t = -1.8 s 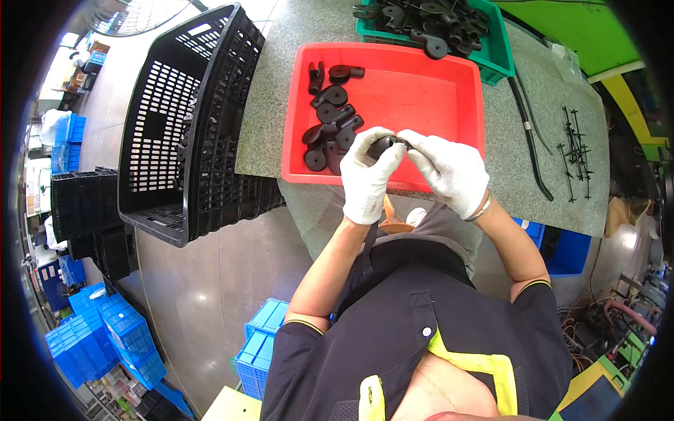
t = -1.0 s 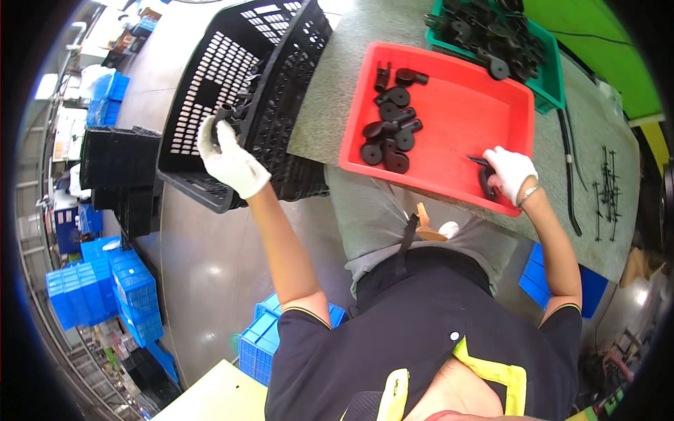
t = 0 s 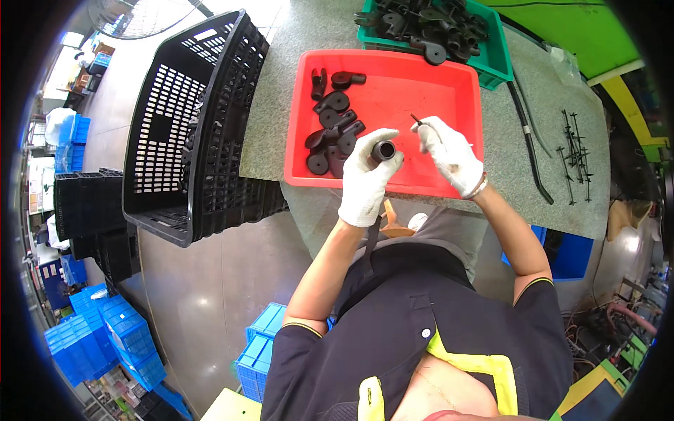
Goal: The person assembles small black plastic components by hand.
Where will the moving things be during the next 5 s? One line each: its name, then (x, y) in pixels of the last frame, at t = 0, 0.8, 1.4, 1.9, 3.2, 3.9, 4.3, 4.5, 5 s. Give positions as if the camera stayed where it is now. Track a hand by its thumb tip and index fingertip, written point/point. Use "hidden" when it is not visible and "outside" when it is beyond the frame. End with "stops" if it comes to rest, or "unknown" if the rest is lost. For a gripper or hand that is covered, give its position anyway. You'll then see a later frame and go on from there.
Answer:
black trimming knife: (419, 122) (408, 152) (427, 138) (347, 125) (367, 114) (400, 119) (399, 136) (397, 138) (399, 127)
black plastic caster fork: (383, 152) (386, 150) (357, 145) hidden hidden hidden hidden hidden hidden
black plastic caster fork: (320, 138) (320, 138) (320, 138) (320, 138) (346, 134) (378, 135) (381, 136) (379, 139) (366, 135)
left hand: (398, 156)/(392, 133) (399, 152)/(394, 139) (352, 128)/(348, 125) (178, 151)/(173, 148) (351, 142)/(342, 130) (387, 141)/(383, 125) (389, 143)/(383, 122) (388, 142)/(385, 125) (373, 136)/(367, 123)
right hand: (422, 133)/(419, 132) (413, 163)/(406, 137) (421, 143)/(425, 137) (343, 136)/(343, 121) (354, 133)/(355, 120) (391, 128)/(390, 114) (405, 144)/(399, 124) (404, 148)/(398, 127) (403, 142)/(400, 124)

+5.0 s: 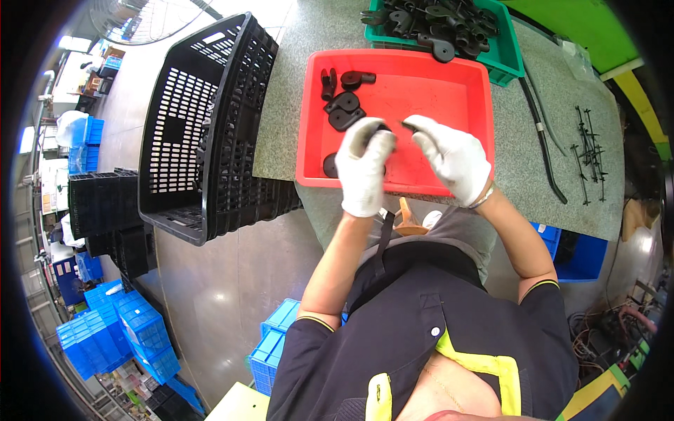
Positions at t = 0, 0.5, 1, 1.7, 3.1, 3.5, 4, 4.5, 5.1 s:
black trimming knife: (411, 127) (382, 123) (421, 119) (407, 141) (372, 105) (387, 108) (412, 114) (406, 123) (400, 146)
black plastic caster fork: (378, 135) (199, 159) hidden hidden hidden hidden hidden hidden hidden
black plastic caster fork: (369, 132) (374, 133) (392, 129) (388, 142) (195, 162) hidden hidden hidden hidden
black plastic caster fork: (344, 118) (344, 118) (344, 118) (344, 118) (344, 118) (345, 124) (369, 135) (380, 138) (377, 146)
left hand: (386, 136)/(379, 123) (210, 151)/(191, 149) (380, 147)/(370, 130) (393, 144)/(386, 125) (193, 159)/(186, 154) (252, 141)/(244, 148) (374, 148)/(352, 126) (377, 143)/(372, 126) (389, 148)/(379, 130)
right hand: (415, 142)/(412, 124) (382, 131)/(384, 118) (399, 139)/(412, 124) (412, 150)/(407, 130) (373, 116)/(371, 103) (368, 126)/(363, 114) (393, 137)/(397, 131) (409, 138)/(408, 121) (405, 156)/(399, 136)

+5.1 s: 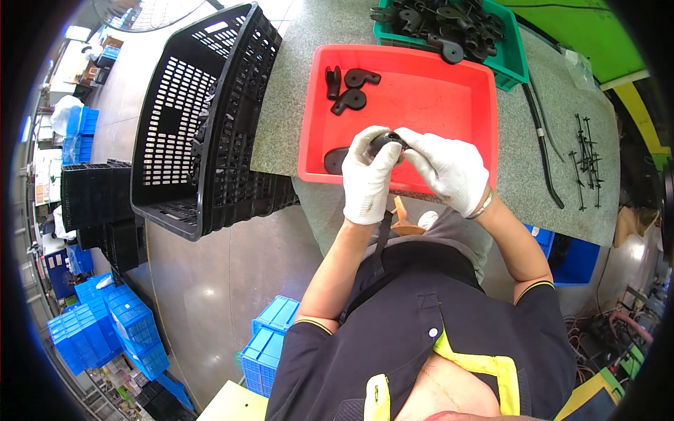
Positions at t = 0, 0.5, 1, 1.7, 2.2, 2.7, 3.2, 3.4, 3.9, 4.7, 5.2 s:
black trimming knife: (404, 145) (405, 147) (405, 123) (351, 105) (427, 125) (402, 146) (401, 146) (407, 136) (377, 139) (382, 153) (378, 152)
black plastic caster fork: (383, 144) (383, 145) (345, 149) (197, 159) hidden hidden hidden hidden hidden hidden hidden
black plastic caster fork: (351, 100) (351, 100) (351, 100) (356, 102) (392, 135) (379, 146) (379, 152) (372, 146) (209, 166) (363, 156) (360, 157)
left hand: (393, 147)/(383, 128) (395, 147)/(386, 133) (327, 134)/(332, 137) (202, 154)/(192, 152) (382, 145)/(388, 129) (390, 150)/(378, 129) (394, 151)/(385, 136) (380, 142)/(377, 134) (181, 163)/(188, 155) (377, 157)/(367, 137) (377, 159)/(368, 141)
right hand: (410, 155)/(404, 134) (409, 158)/(405, 138) (404, 130)/(403, 119) (364, 112)/(353, 101) (393, 147)/(396, 117) (408, 156)/(402, 136) (411, 158)/(404, 138) (412, 149)/(408, 131) (372, 155)/(383, 142) (387, 164)/(380, 141) (386, 167)/(379, 146)

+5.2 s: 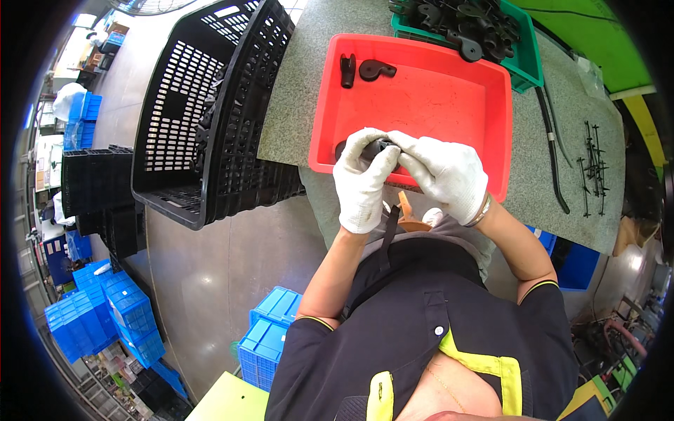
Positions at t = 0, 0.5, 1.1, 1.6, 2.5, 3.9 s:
black trimming knife: (394, 145) (388, 135) (444, 133) (433, 135) (417, 144) (413, 119)
black plastic caster fork: (375, 149) (201, 145) hidden hidden hidden hidden
black plastic caster fork: hidden (384, 155) (406, 124) (404, 136) (397, 144) hidden
black plastic caster fork: (340, 149) (340, 149) (340, 149) (340, 149) (340, 149) (382, 131)
left hand: (392, 152)/(384, 134) (205, 138)/(189, 137) (386, 147)/(367, 116) (402, 139)/(394, 120) (410, 150)/(399, 130) (364, 139)/(349, 118)
right hand: (402, 161)/(396, 139) (387, 154)/(394, 134) (415, 138)/(430, 126) (431, 147)/(434, 123) (423, 154)/(415, 131) (405, 128)/(407, 112)

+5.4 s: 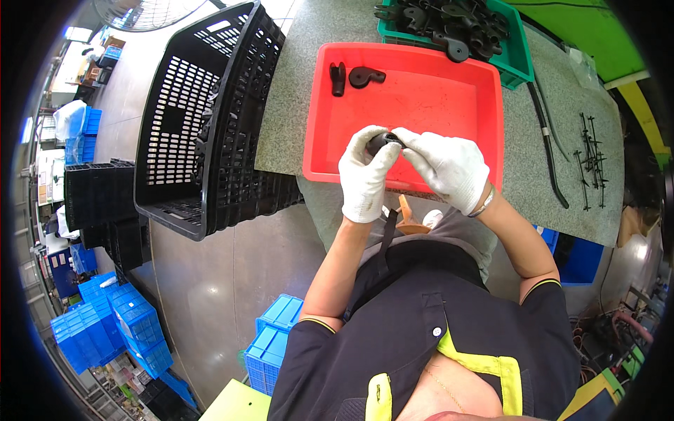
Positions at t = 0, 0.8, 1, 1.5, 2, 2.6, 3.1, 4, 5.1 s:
black trimming knife: (400, 143) (393, 79) (395, 90) (400, 128) (427, 111) (398, 123) (403, 131) (401, 131) (406, 113)
black plastic caster fork: (381, 143) (196, 158) (197, 154) hidden hidden hidden hidden hidden hidden
black plastic caster fork: (363, 76) (363, 76) (362, 78) (377, 128) (384, 133) (380, 134) (377, 135) stops
left hand: (394, 147)/(384, 129) (193, 147)/(191, 144) (201, 144)/(191, 144) (381, 142)/(364, 118) (384, 138)/(378, 120) stops
right hand: (407, 156)/(402, 133) (393, 86)/(398, 78) (378, 85)/(381, 73) (404, 127)/(399, 118) (422, 120)/(424, 110) (397, 131)/(403, 127) (384, 145)/(410, 133) (385, 143)/(411, 136) (388, 124)/(393, 124)

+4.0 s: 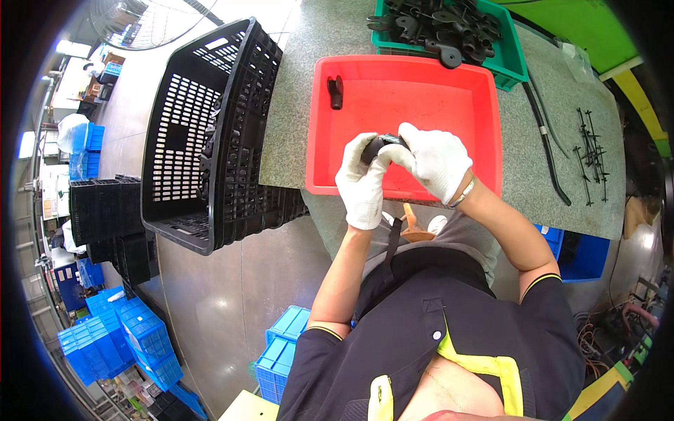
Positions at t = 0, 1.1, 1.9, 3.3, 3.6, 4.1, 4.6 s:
black trimming knife: (399, 141) (403, 123) (364, 97) (408, 130) (396, 147) stops
black plastic caster fork: (377, 147) (373, 149) (210, 157) hidden hidden hidden hidden
black plastic caster fork: (335, 93) (335, 93) (335, 93) (380, 146) (379, 148) stops
left hand: (386, 153)/(374, 133) (386, 152)/(375, 130) (220, 147)/(205, 145) (385, 146)/(375, 129) (391, 152)/(383, 132) (389, 153)/(381, 137) (381, 152)/(380, 138)
right hand: (384, 154)/(410, 146) (385, 136)/(390, 134) (370, 94)/(362, 89) (408, 139)/(414, 135) (400, 155)/(399, 143) (400, 160)/(395, 139) (398, 154)/(394, 144)

